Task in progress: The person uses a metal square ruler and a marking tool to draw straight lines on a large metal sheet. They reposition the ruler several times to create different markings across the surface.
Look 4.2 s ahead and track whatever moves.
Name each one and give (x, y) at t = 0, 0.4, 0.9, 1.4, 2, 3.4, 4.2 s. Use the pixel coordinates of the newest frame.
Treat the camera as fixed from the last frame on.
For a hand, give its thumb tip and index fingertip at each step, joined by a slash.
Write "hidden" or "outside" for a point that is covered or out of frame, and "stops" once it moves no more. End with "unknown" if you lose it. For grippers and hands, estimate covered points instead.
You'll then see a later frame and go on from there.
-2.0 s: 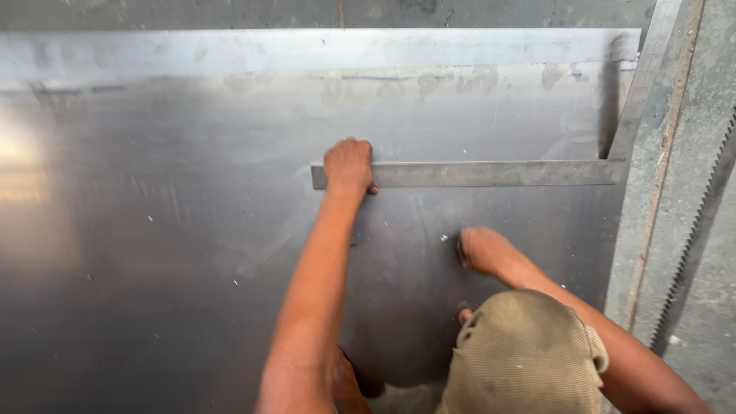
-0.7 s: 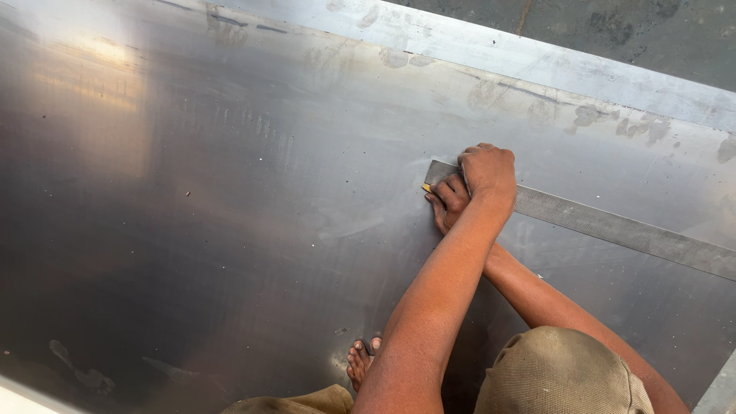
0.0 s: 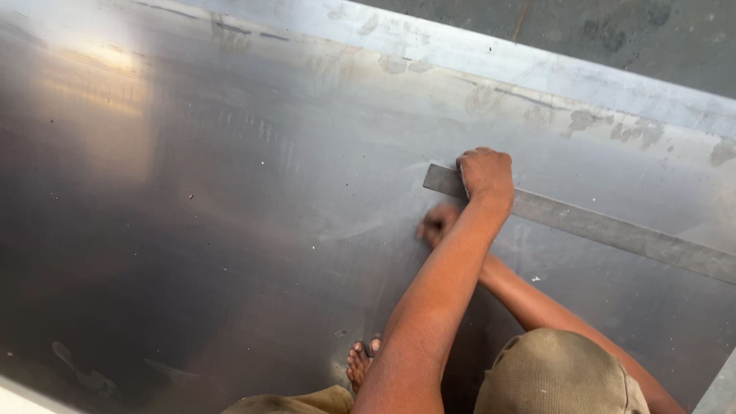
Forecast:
L-shaped metal square ruler: (577, 221) (575, 219) (574, 219) (564, 225) (542, 217) (551, 218) (539, 209)
small yellow marking tool: (428, 193) (427, 194) (425, 190) (563, 249) (620, 270) (585, 287) (397, 192)
left hand: (490, 181)/(487, 168) (488, 192)/(481, 173) (485, 192)/(483, 173) (466, 207)/(463, 179) (426, 200)/(420, 165) (436, 182)/(433, 157) (457, 179)/(449, 162)
right hand: (420, 230)/(419, 226) (428, 197)/(425, 188) (429, 201)/(425, 197) (563, 260)/(564, 259) (623, 271)/(618, 270) (584, 290)/(577, 281) (397, 197)/(401, 187)

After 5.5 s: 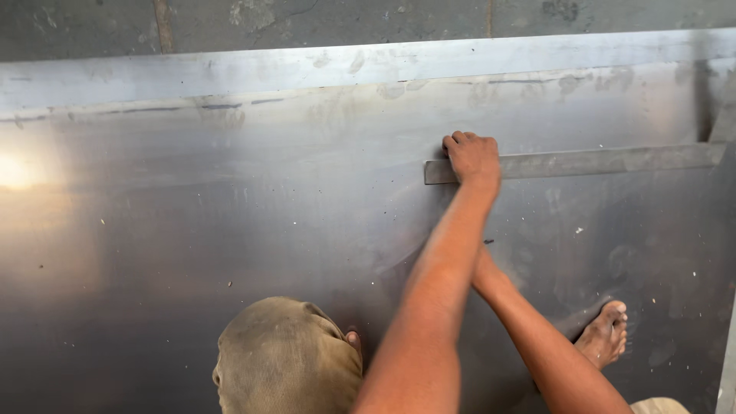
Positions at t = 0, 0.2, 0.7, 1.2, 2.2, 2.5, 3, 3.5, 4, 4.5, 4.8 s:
L-shaped metal square ruler: (575, 162) (536, 163) (319, 183) (336, 184) (328, 185) (329, 181) (313, 179) (314, 180) (315, 178) (314, 182) (280, 184)
small yellow marking tool: (473, 208) (480, 210) (415, 212) (417, 209) (424, 206) (385, 227) (153, 208) (149, 206) (210, 298) (408, 197) (382, 212)
left hand: (482, 152)/(477, 146) (440, 141)/(437, 142) (214, 197)/(204, 166) (225, 202)/(215, 174) (233, 202)/(225, 171) (235, 189)/(223, 169) (229, 167)/(226, 157) (238, 174)/(230, 163) (228, 165)/(229, 154) (235, 191)/(228, 172) (189, 203)/(172, 175)
right hand: (440, 244)/(443, 241) (474, 213)/(476, 208) (417, 216)/(422, 215) (420, 214)/(423, 214) (421, 211)/(436, 193) (382, 228)/(381, 219) (138, 210)/(139, 199) (131, 204)/(134, 195) (206, 277)/(204, 279) (406, 197)/(421, 182) (387, 209)/(399, 197)

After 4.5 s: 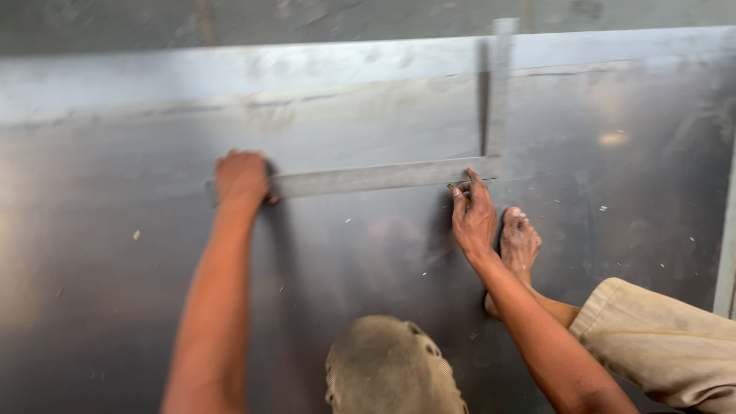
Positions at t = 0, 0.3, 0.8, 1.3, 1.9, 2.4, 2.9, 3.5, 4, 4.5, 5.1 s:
L-shaped metal square ruler: (357, 179) (320, 183) (338, 185) (344, 187) (341, 186) (329, 183) stops
small yellow marking tool: (454, 189) (423, 205) (479, 138) (436, 202) (438, 203) (399, 206) (377, 195) (371, 193) (381, 196) (386, 196) (392, 196)
left hand: (269, 193)/(259, 174) (223, 209)/(200, 180) (244, 213)/(218, 184) (238, 217)/(213, 195) (238, 216)/(213, 192) (252, 208)/(232, 185) (254, 208)/(235, 186) (254, 208)/(234, 182) (255, 208)/(235, 185) (256, 209)/(236, 182) (256, 211)/(236, 188)
right hand: (453, 188)/(466, 173) (429, 202)/(439, 189) (483, 142)/(481, 146) (440, 203)/(450, 190) (442, 207)/(445, 203) (402, 210)/(400, 201) (376, 199)/(375, 192) (379, 201)/(381, 202) (377, 198)/(377, 190) (385, 213)/(381, 215) (387, 200)/(387, 191)

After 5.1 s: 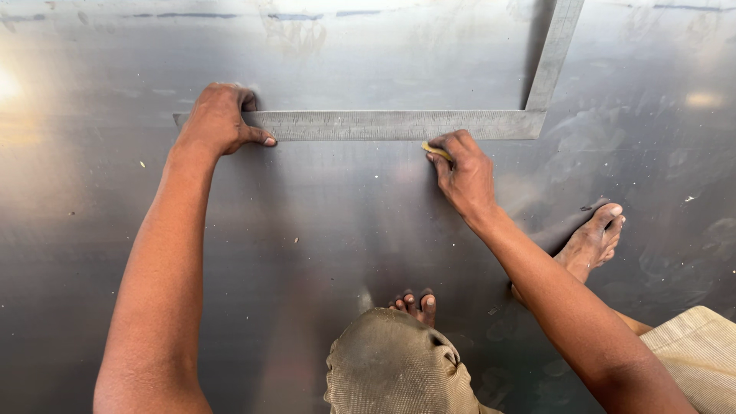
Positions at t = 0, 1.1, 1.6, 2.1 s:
L-shaped metal square ruler: (361, 125) (361, 127) (362, 122) (374, 117)
left hand: (274, 148)/(253, 117) (275, 149)/(252, 117) (276, 148)/(255, 113) (287, 138)/(263, 96)
right hand: (430, 154)/(432, 143) (436, 150)/(434, 147) (443, 166)/(442, 154) (380, 202)/(360, 179)

